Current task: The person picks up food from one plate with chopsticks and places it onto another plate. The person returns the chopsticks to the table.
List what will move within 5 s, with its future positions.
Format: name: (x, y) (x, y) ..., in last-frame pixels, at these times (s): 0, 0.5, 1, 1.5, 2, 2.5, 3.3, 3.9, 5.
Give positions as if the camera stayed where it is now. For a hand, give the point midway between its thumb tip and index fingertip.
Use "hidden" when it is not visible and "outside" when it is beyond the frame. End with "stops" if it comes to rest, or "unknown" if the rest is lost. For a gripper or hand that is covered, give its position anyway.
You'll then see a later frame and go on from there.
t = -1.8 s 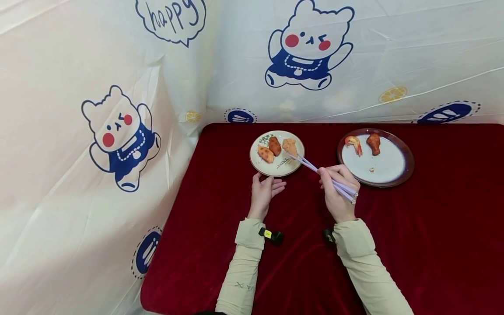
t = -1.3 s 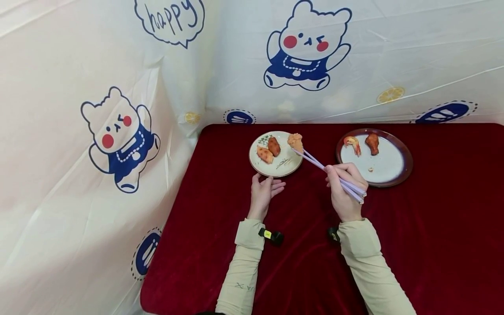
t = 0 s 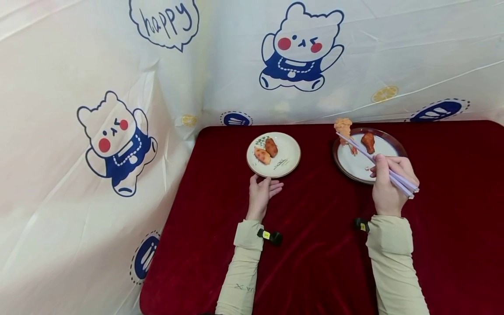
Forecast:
purple chopsticks: (377, 164) (390, 163) (406, 163) (427, 169) (428, 172) (426, 174) (420, 174) stops
pale breaded chicken piece: (343, 129) (356, 128) (371, 128) (395, 134) (395, 139) (394, 143) (391, 150) stops
right hand: (371, 155) (384, 155) (401, 156) (427, 161) (425, 163) (422, 165) (414, 167) (412, 167) (417, 166)

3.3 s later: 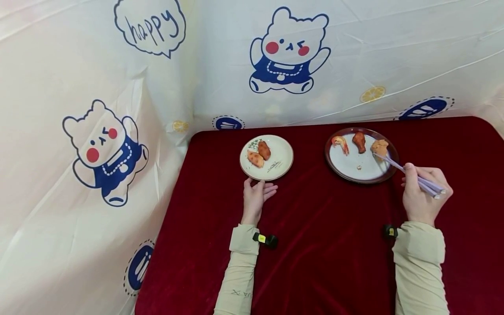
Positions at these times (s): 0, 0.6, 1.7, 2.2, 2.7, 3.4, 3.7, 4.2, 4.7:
purple chopsticks: (409, 171) (406, 172) (410, 171) (413, 171) (415, 172) (357, 167) (312, 168) (287, 163) (286, 159)
right hand: (403, 165) (401, 165) (406, 164) (408, 163) (410, 163) (350, 159) (300, 163) (274, 159) (275, 152)

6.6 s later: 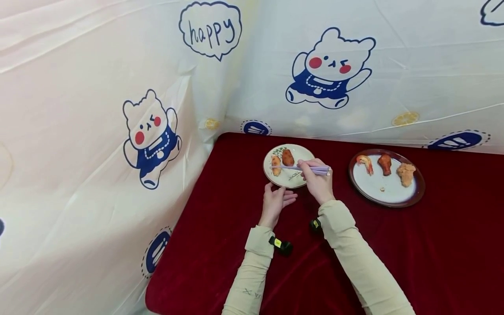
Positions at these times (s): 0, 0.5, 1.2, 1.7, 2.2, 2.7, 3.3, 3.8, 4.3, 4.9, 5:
purple chopsticks: (302, 169) (305, 169) (319, 175) (325, 179) (326, 179) (330, 179) (341, 179) (360, 177) (381, 180) (406, 185) (408, 186)
light orange chicken wing: (276, 165) (276, 167) (285, 171) (290, 174) (290, 173) (292, 171) (301, 166) (314, 157) (332, 155) (356, 155) (358, 155)
right hand: (292, 162) (297, 163) (312, 168) (320, 172) (321, 172) (326, 171) (340, 171) (360, 170) (384, 173) (410, 178) (412, 178)

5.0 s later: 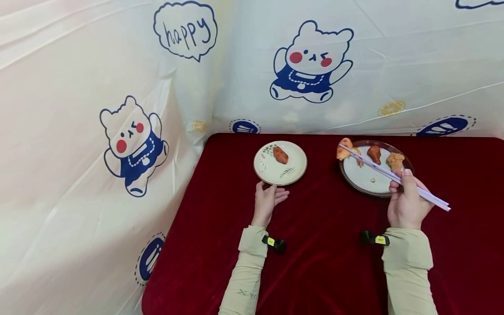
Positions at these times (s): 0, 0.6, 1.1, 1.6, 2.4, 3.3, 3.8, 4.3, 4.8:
purple chopsticks: (394, 177) (404, 180) (410, 185) (407, 187) (404, 188) (408, 188) stops
light orange chicken wing: (344, 149) (353, 153) (357, 160) (356, 168) stops
right hand: (398, 169) (408, 172) (412, 176) (409, 178) (403, 178) (408, 178) stops

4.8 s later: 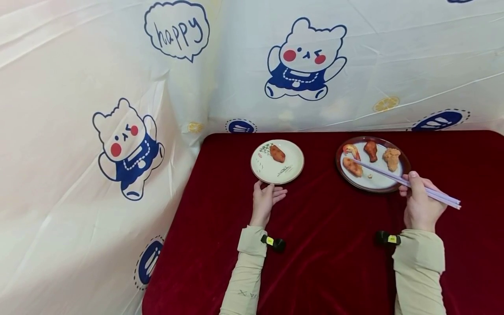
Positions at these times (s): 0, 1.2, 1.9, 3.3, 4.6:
purple chopsticks: (405, 182) (351, 174) (323, 162) (304, 158) (291, 162)
right hand: (404, 172) (345, 164) (319, 153) (298, 151) (281, 156)

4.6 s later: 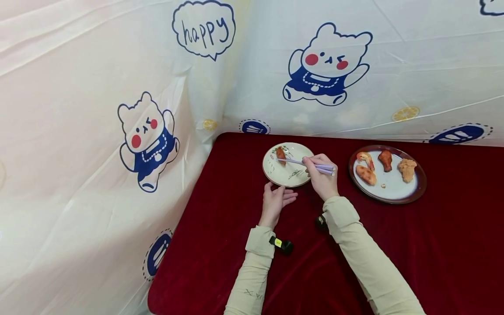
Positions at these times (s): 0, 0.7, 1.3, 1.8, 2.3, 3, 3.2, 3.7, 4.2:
purple chopsticks: (306, 165) (320, 169) (332, 176) (333, 177) (334, 177) (335, 176) (335, 176) (338, 177) (343, 177)
dark brown chicken wing: (281, 156) (289, 161) (297, 165) (297, 165) (298, 165) (299, 164) (299, 164) (301, 163) (304, 160)
right hand: (297, 159) (314, 163) (326, 168) (328, 169) (329, 169) (331, 169) (331, 169) (334, 170) (341, 170)

